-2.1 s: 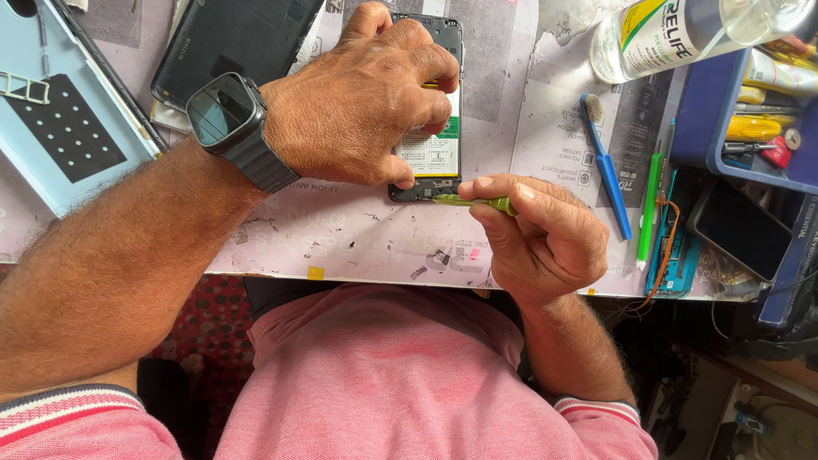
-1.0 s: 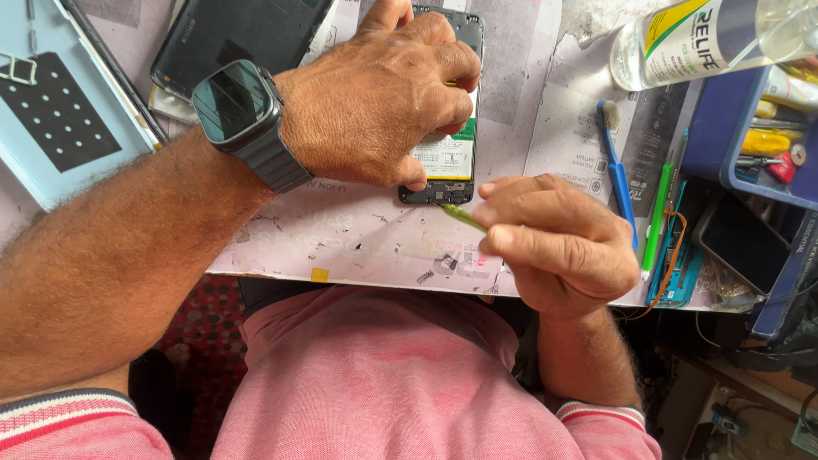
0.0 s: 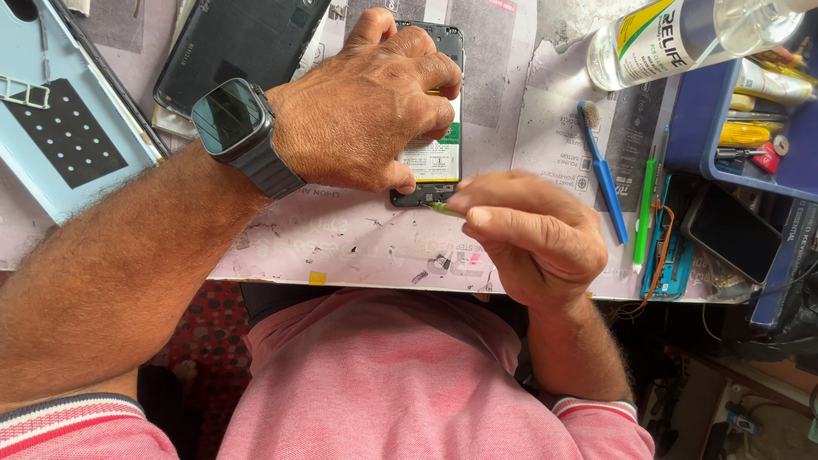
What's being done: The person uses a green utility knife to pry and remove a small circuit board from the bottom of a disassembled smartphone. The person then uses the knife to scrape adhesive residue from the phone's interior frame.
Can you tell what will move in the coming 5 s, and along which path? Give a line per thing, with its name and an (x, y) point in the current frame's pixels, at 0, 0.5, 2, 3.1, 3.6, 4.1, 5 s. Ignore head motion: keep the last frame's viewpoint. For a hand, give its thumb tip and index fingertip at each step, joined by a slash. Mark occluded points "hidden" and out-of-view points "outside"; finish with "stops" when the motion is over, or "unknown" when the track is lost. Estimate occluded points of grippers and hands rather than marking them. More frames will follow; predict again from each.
yellow-green precision screwdriver: (454, 211) (457, 212) (520, 216) (451, 205) (452, 207) (427, 222) (421, 213)
left hand: (405, 189)/(423, 144) (403, 191)/(419, 144) (457, 218)/(451, 207) (407, 191)/(422, 143) stops
right hand: (461, 226)/(467, 210) (454, 240)/(475, 212) (535, 229)/(567, 210) (462, 212)/(496, 183) (457, 210)/(496, 190) (417, 239)/(446, 222) (437, 220)/(440, 205)

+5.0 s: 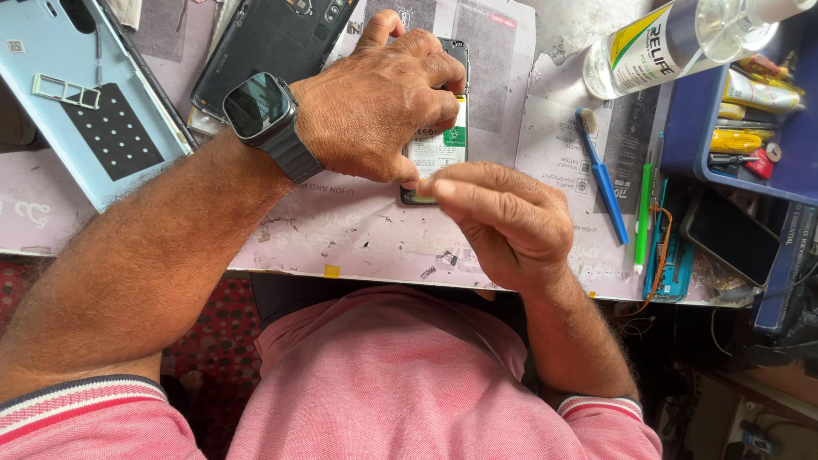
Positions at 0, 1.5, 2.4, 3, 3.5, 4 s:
yellow-green precision screwdriver: (424, 198) (429, 203) (433, 204) (507, 199) (568, 197) (568, 188)
left hand: (415, 190)/(429, 139) (407, 188)/(431, 137) (405, 164)/(436, 133) (436, 186)/(441, 169) (469, 190)/(459, 191) (398, 216)/(418, 167)
right hand: (440, 206)/(442, 189) (432, 221)/(444, 206) (434, 230)/(453, 204) (519, 208)/(545, 184) (571, 203)/(606, 182) (546, 204)/(562, 168)

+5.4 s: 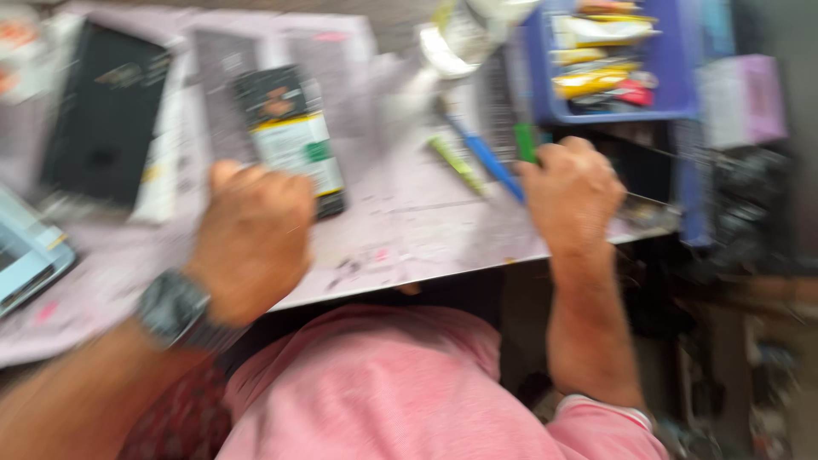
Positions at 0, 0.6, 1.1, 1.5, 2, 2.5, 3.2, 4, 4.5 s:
green utility knife: (525, 143) (464, 216) (427, 219) (398, 291) (419, 187) (408, 165) (387, 146) (367, 132) (381, 140)
small white knife end cap: hidden (508, 278) (472, 309) (442, 334) (482, 165) (460, 121) (427, 93) (388, 69) (415, 86)
left hand: (295, 225)/(299, 215) (303, 216)/(309, 198) (311, 233)/(311, 182) (305, 235)/(317, 186) (306, 236)/(306, 187) (304, 238)/(307, 184) (304, 236)/(306, 193) (306, 225)/(312, 192) (301, 230)/(298, 207)
right hand: (520, 167)/(541, 163) (452, 199)/(434, 178) (386, 216)/(373, 197) (368, 276)/(348, 256) (371, 211)/(364, 186) (375, 192)/(371, 171) (356, 168)/(359, 163) (342, 151)/(349, 157) (352, 163)/(355, 157)

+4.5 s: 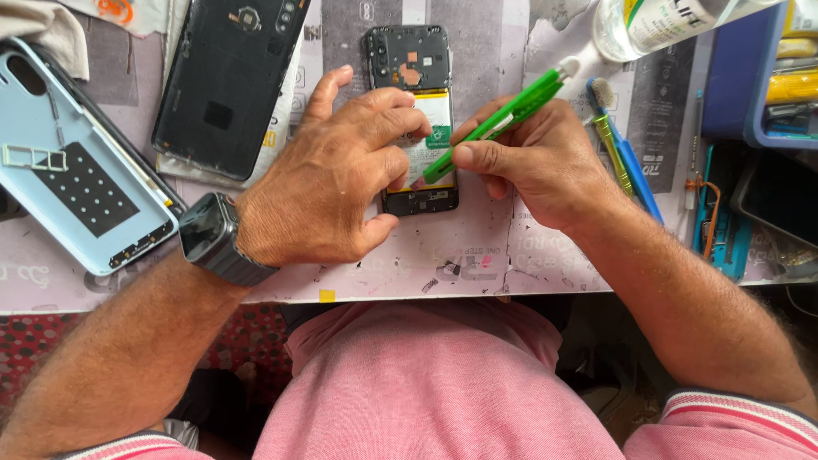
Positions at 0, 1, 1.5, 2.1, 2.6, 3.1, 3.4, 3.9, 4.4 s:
green utility knife: (496, 124) (462, 295) (457, 291) (456, 287) (560, 262) (591, 266) (617, 190) (616, 171) (587, 167)
small black circuit board module: (422, 201) (422, 201) (422, 201) (422, 201) (422, 201) (416, 204) (416, 199) (446, 195) (415, 214)
small white knife end cap: (567, 68) (507, 365) (499, 361) (503, 351) (650, 323) (698, 303) (725, 138) (616, 102) (527, 72)
left hand: (386, 221)/(388, 197) (382, 230)/(399, 195) (387, 232)/(403, 194) (393, 228)/(405, 188) (385, 219)/(382, 204) (384, 217)/(374, 210) (384, 214)/(379, 209) (412, 214)/(411, 207) (402, 221)/(405, 215)
right hand: (459, 154)/(461, 142) (441, 288)/(439, 274) (446, 292)/(441, 280) (448, 290)/(448, 278) (508, 239)/(527, 237) (534, 255)/(549, 238) (564, 232)/(568, 209) (635, 211)/(645, 168) (602, 197)/(605, 164)

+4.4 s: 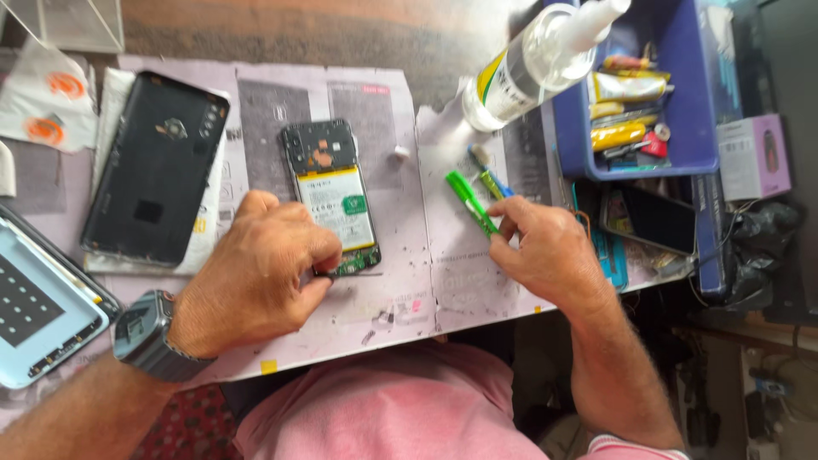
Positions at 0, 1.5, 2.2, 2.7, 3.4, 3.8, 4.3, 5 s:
green utility knife: (481, 215) (463, 224) (461, 219) (461, 218) (464, 235) (464, 238) (466, 239) (461, 249)
small black circuit board module: (330, 271) (388, 284) stops
small white knife end cap: (400, 153) hidden (465, 166) (461, 174) (457, 190) (454, 196) (459, 206) (455, 221)
left hand: (326, 280)/(325, 274) (391, 140)/(389, 143) (452, 160)/(456, 145) (448, 167)/(452, 152) (442, 186)/(445, 171) (439, 196)/(443, 183) (438, 204)/(446, 193) (435, 216)/(446, 205)
right hand: (498, 237)/(494, 210) (480, 246)/(472, 233) (479, 244)/(465, 232) (480, 243)/(465, 229) (467, 253)/(450, 240) (467, 258)/(455, 243) (469, 259)/(457, 237) (469, 268)/(454, 244)

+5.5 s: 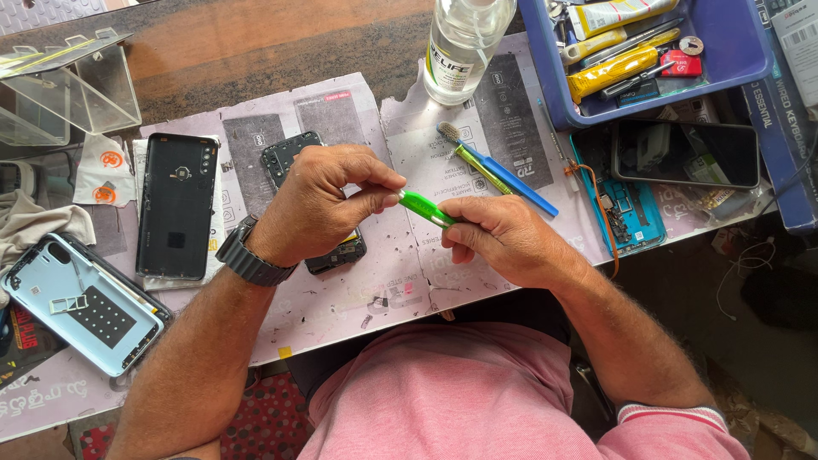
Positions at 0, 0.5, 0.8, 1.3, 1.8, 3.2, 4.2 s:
green utility knife: (442, 218) (442, 224) (443, 225) (446, 218) (480, 189) (471, 167) (471, 167)
small black circuit board module: (337, 257) (337, 257) (337, 257) (337, 257) (337, 257) (358, 231) (345, 210)
small white knife end cap: (400, 194) (400, 198) (403, 187) (408, 169) hidden (464, 147) (464, 147)
left hand: (396, 202)/(402, 184) (397, 207)/(405, 194) (404, 204)/(411, 189) (407, 190)/(411, 158) (377, 157)/(369, 113) (346, 236)/(358, 202) (352, 240)/(354, 210)
right hand: (447, 234)/(432, 216) (447, 237)/(432, 225) (446, 235)/(434, 232) (446, 222)/(434, 226) (482, 206)/(495, 193) (399, 218)/(388, 218) (397, 215)/(384, 218)

